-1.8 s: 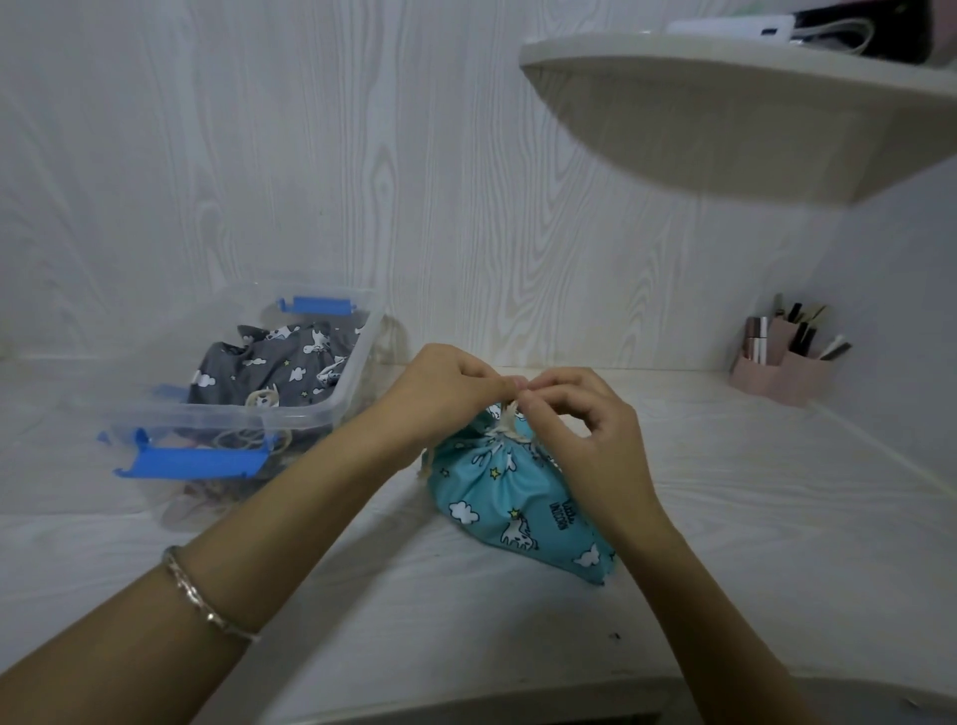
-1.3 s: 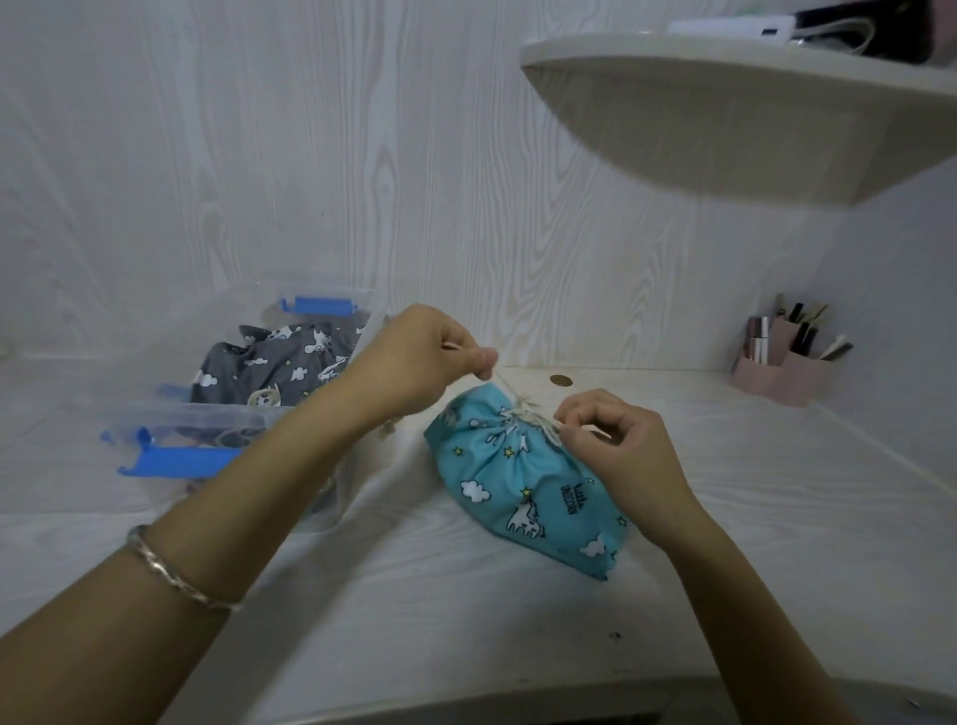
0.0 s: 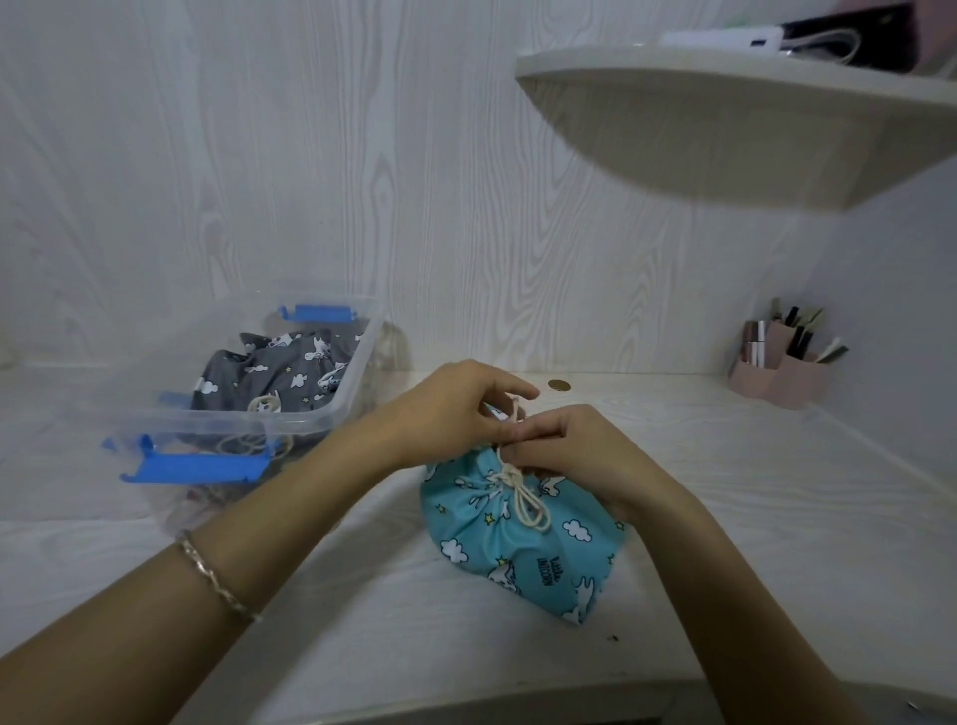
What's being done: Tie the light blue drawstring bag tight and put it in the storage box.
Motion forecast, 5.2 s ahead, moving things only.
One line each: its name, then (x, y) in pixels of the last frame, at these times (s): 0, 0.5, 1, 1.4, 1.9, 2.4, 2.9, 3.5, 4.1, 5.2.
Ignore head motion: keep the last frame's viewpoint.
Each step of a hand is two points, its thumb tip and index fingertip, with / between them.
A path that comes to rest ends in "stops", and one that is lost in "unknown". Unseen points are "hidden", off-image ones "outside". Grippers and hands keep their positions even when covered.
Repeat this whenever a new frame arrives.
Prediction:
light blue drawstring bag: (523, 531) (518, 529) (521, 518) (514, 521) (521, 511) (511, 507) (530, 475) (522, 394) (410, 217) (275, 338)
left hand: (526, 434)/(542, 397) (516, 441)/(504, 450) (516, 411)/(516, 425) (507, 409)/(498, 448) (493, 423)/(503, 429) (474, 411)/(484, 419) (492, 374)/(490, 483) (475, 291)/(502, 291) (293, 153)/(337, 154) (237, 372)/(274, 349)
right hand: (501, 463)/(494, 456) (508, 450)/(495, 444) (518, 422)/(504, 442) (515, 424)/(526, 420) (550, 435)/(548, 453) (477, 540)/(484, 438) (508, 422)/(507, 402) (571, 385)/(551, 412) (516, 241)/(466, 233) (351, 298)/(361, 289)

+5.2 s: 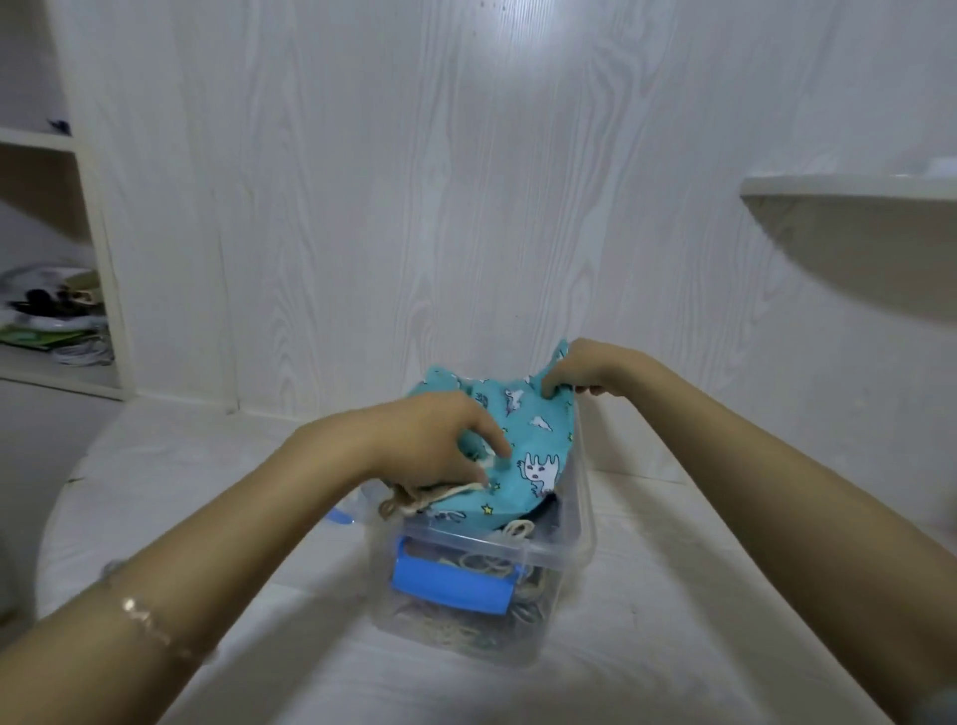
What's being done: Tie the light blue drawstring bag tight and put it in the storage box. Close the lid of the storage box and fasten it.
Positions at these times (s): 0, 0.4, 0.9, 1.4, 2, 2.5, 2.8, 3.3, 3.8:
light blue drawstring bag: (501, 441) (503, 463) (493, 468) (497, 461) (493, 464) (494, 466) (503, 478) (488, 464) (488, 464)
left hand: (479, 479)/(507, 456) (484, 525)/(487, 505) (435, 556)/(460, 516) (442, 553)/(456, 512) (496, 557)/(513, 492) (502, 584)/(508, 511) (502, 578)/(517, 507) (421, 460)/(458, 421) (248, 536)/(206, 524)
right hand: (548, 396)/(558, 388) (518, 424)/(541, 411) (532, 454)/(533, 443) (468, 408)/(479, 405) (531, 501)/(496, 430) (518, 517)/(480, 420) (478, 492)/(447, 413) (432, 390)/(422, 361) (444, 387)/(423, 377)

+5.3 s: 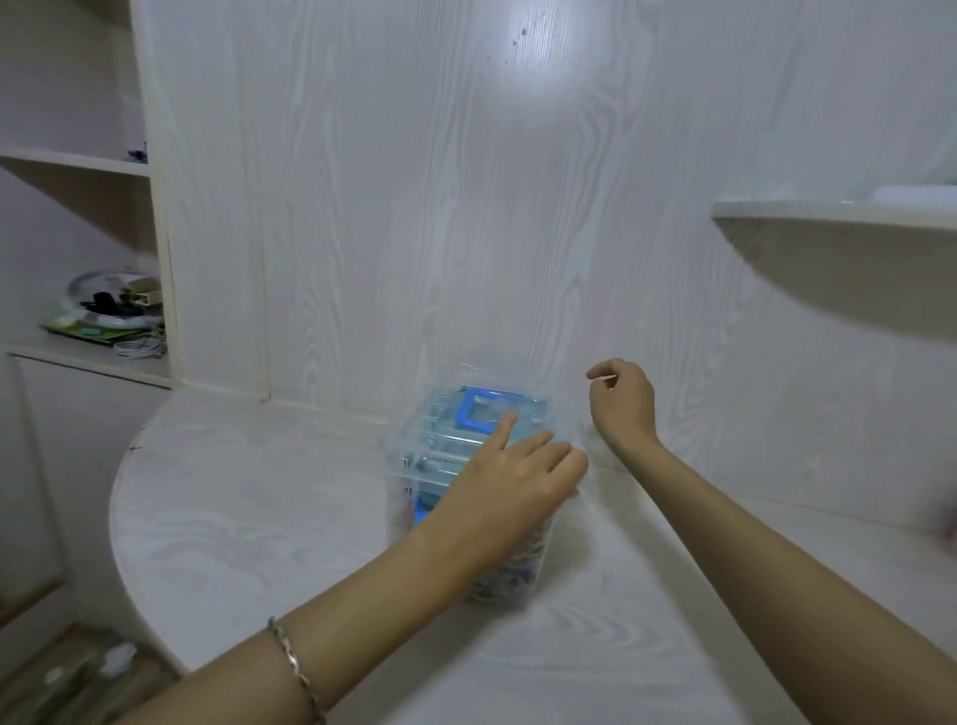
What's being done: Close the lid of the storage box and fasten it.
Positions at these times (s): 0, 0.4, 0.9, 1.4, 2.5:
clear storage box with blue latches: (478, 505) (478, 505) (481, 502) (560, 528) (573, 553)
clear box lid with blue handle: (481, 423) (481, 426) (481, 435) (556, 459) (576, 470)
left hand: (553, 470)/(553, 472) (587, 487)/(582, 417) (584, 483)/(563, 448) (483, 466)/(525, 456) (458, 442)/(462, 406)
right hand: (606, 386)/(589, 378) (556, 389)/(554, 374) (546, 397)/(543, 383) (677, 451)/(688, 451) (749, 518)/(725, 490)

